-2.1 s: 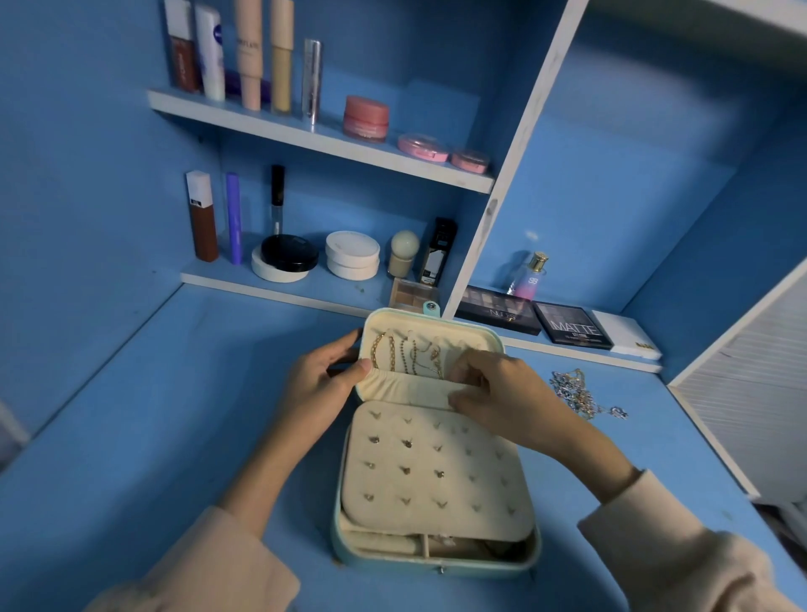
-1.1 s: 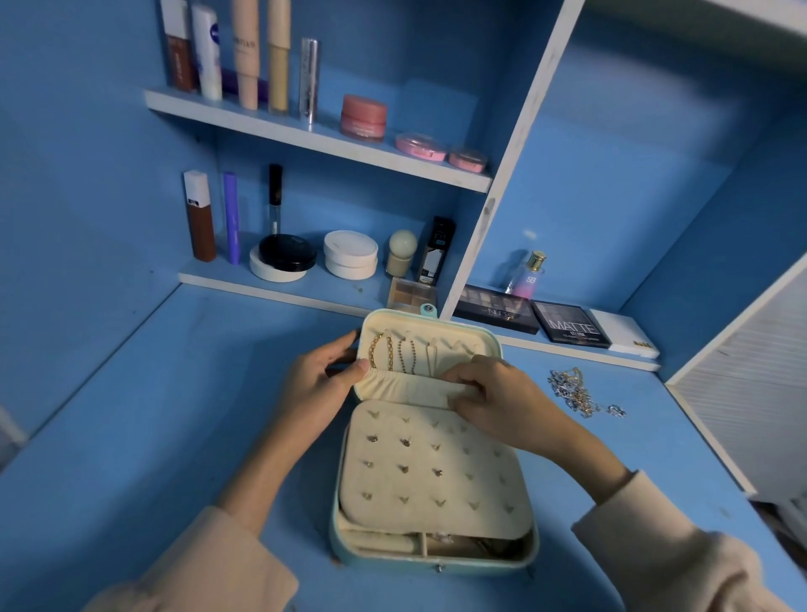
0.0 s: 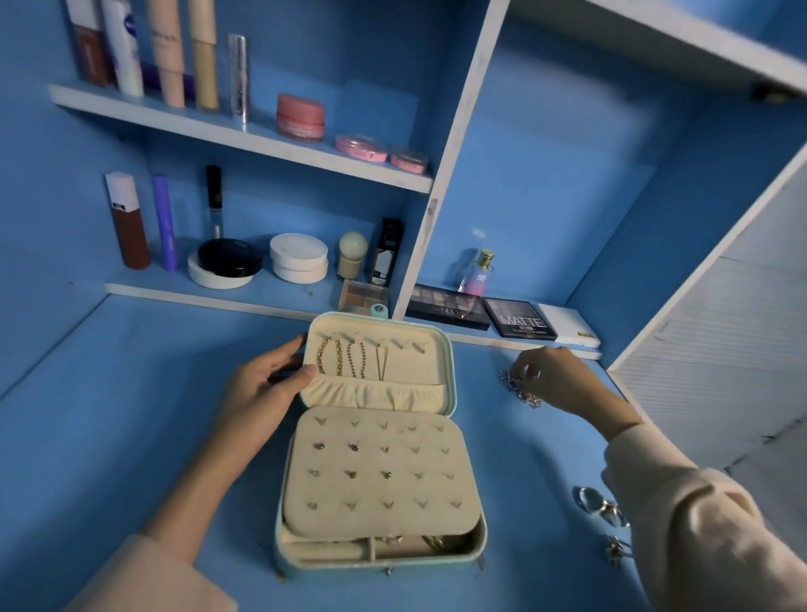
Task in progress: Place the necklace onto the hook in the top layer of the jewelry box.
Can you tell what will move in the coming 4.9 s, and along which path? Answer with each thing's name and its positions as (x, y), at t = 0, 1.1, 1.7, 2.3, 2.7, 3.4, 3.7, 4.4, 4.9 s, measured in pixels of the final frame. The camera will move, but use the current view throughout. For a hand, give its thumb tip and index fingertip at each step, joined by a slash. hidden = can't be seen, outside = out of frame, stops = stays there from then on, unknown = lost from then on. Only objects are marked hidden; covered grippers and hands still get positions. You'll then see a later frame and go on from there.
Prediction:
silver link necklace: (514, 381) (516, 371) (489, 346) (484, 371) (545, 351) (443, 369) (425, 364) (406, 388) (407, 393)
left hand: (314, 367)/(310, 330) (313, 366)/(311, 329) (329, 359)/(320, 324) (491, 342)/(500, 349) (449, 340)/(449, 353) (410, 321)/(413, 320) (380, 331)/(372, 339) (392, 375)/(401, 359) (377, 357)/(414, 362)
right hand: (526, 381)/(511, 379) (522, 357)/(512, 359) (501, 308)/(496, 310) (524, 299)/(516, 302) (581, 292)/(574, 290) (490, 334)/(484, 341) (440, 332)/(435, 337) (426, 367)/(402, 358) (413, 377)/(417, 375)

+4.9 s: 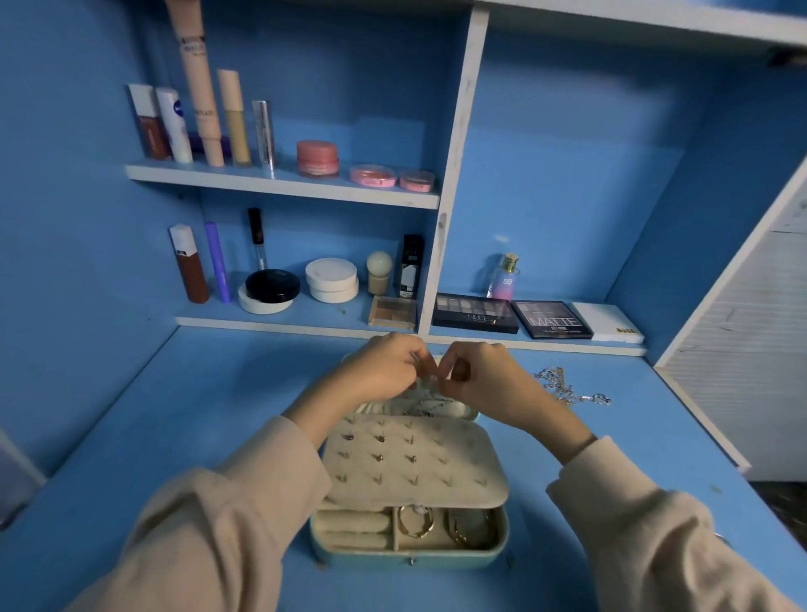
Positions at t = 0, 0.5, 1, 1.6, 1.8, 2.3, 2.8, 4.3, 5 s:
silver link necklace: (429, 397) (420, 404) (429, 384) (427, 371) (429, 369) (430, 361) (428, 363) (422, 379) (422, 379)
gold pendant necklace: (559, 389) (559, 389) (559, 389) (559, 389) (559, 389) (559, 389) (559, 389) hidden (556, 405)
left hand: (401, 365)/(436, 369) (336, 364)/(350, 344) (344, 382)/(339, 337) (346, 372)/(327, 325) (345, 371)/(326, 322) (344, 369)/(325, 318) (343, 368)/(325, 318) (344, 370)/(326, 322) (345, 375)/(327, 327)
right hand: (436, 383)/(438, 380) (421, 411)/(417, 410) (441, 382)/(433, 385) (459, 388)/(434, 382) (469, 384)/(439, 365) (453, 392)/(430, 390) (437, 383)/(436, 381) (498, 359)/(484, 354) (560, 400)/(558, 399)

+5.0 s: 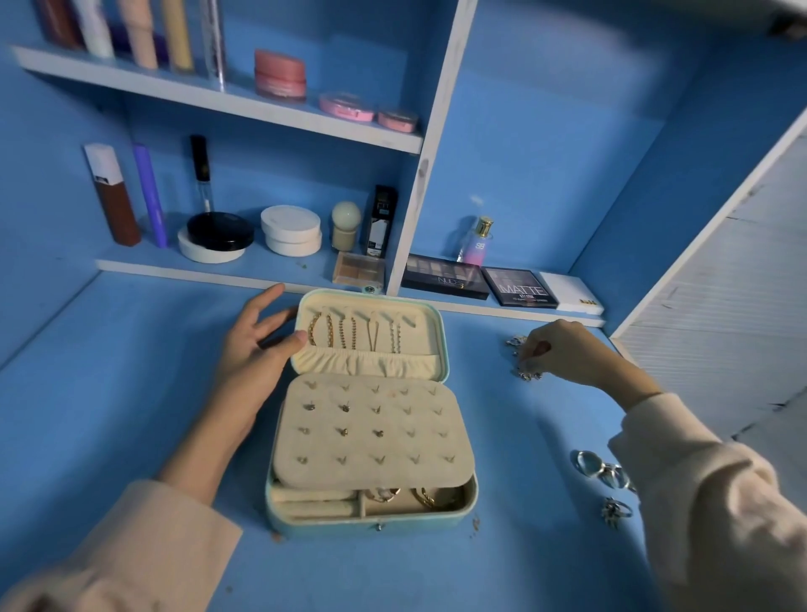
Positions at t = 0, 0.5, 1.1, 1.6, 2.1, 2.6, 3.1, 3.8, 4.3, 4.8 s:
gold pendant necklace: (525, 371) (524, 373) (526, 343) (523, 325) (538, 313) (544, 313) (534, 323) (539, 323) (560, 292) (587, 267)
silver chain with dangling charm: hidden hidden hidden hidden hidden hidden (504, 365) (510, 373) (495, 403) (495, 403)
left hand: (306, 334)/(287, 280) (306, 334)/(287, 280) (305, 342)/(297, 294) (464, 295)/(474, 265) (532, 302)/(530, 301) (524, 292)/(529, 296) (521, 283)/(523, 298) (529, 306)/(521, 313) (540, 313)/(540, 304) (538, 294)/(535, 295)
right hand: (526, 367)/(525, 365) (524, 372)/(525, 376) (540, 323)/(532, 307) (533, 293)/(515, 261) (545, 300)/(535, 257) (548, 299)/(548, 258) (547, 311)/(539, 272) (553, 311)/(537, 272) (572, 274)/(558, 234) (598, 261)/(595, 220)

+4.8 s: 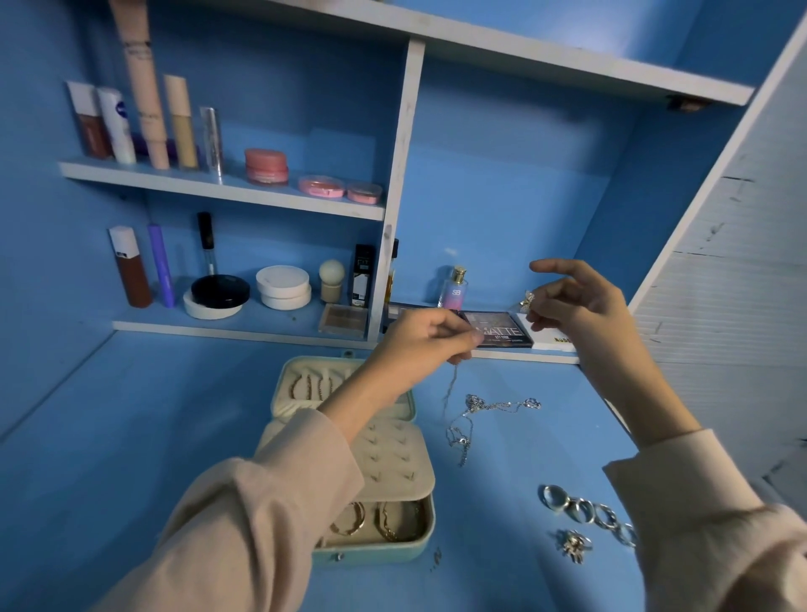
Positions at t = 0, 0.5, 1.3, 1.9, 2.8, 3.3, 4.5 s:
gold pendant necklace: (511, 313) (510, 321) (402, 357) (397, 368) (387, 389) (392, 387) (382, 399)
left hand: (483, 336)/(479, 338) (421, 342)/(409, 354) (404, 251)/(398, 265) (410, 319)/(408, 325) (367, 386)/(372, 386) (376, 368)/(394, 352) (285, 372)/(279, 353)
right hand: (537, 305)/(527, 271) (563, 314)/(557, 282) (421, 374)/(417, 359) (406, 336)/(408, 325) (411, 388)/(398, 380) (418, 364)/(396, 347) (368, 407)/(373, 403)

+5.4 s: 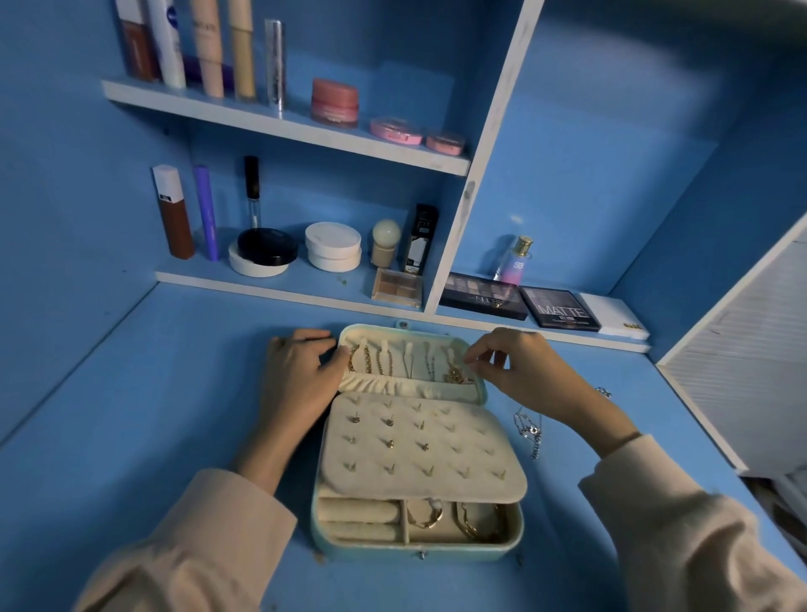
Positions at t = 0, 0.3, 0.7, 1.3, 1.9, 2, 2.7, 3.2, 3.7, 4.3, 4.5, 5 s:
gold pendant necklace: (454, 370) (457, 364) (457, 361) (463, 356) (466, 357) (465, 357) (466, 357) (465, 355) (464, 355) (460, 368) stops
silver pendant necklace: (603, 392) (603, 392) (603, 392) (603, 392) (603, 392) (603, 392) (603, 392) (603, 392) (603, 392) (574, 391) (566, 391) (544, 390)
left hand: (342, 345)/(334, 341) (346, 331)/(354, 323) (348, 326)/(350, 306) (347, 327)/(347, 305) (350, 328)/(352, 302) (348, 328)/(351, 300) (349, 329)/(349, 299) (350, 329)/(348, 298) (350, 329)/(348, 298) (346, 330)/(346, 298) (345, 335)/(350, 313) (348, 343)/(344, 330)
right hand: (475, 361)/(462, 362) (474, 366)/(458, 366) (481, 367)/(459, 375) (480, 368)/(458, 367) (474, 372)/(459, 347) (476, 369)/(459, 352) (483, 371)/(466, 376) (488, 360)/(465, 345) (482, 374)/(460, 370) (513, 366)/(493, 362) (532, 411)/(524, 411) (552, 392)/(536, 381)

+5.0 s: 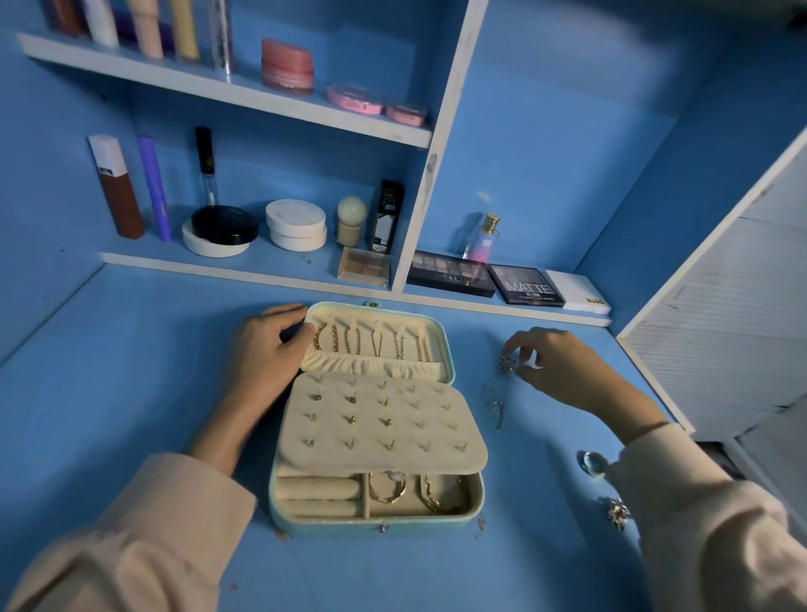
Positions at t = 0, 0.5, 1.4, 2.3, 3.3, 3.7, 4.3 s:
silver pendant necklace: (509, 363) (508, 364) (535, 325) (520, 313) (499, 312) (483, 308) (427, 291)
left hand: (312, 323)/(309, 310) (308, 322)/(302, 304) (546, 307)/(540, 302) (527, 239)/(532, 240) (507, 220)/(513, 224) (496, 216)/(498, 217) (414, 224)/(410, 228)
right hand: (517, 365)/(502, 355) (507, 358)/(502, 361) (539, 269)/(539, 272) (548, 256)/(546, 257) (526, 251)/(524, 256) (524, 239)/(520, 240) (477, 235)/(472, 239)

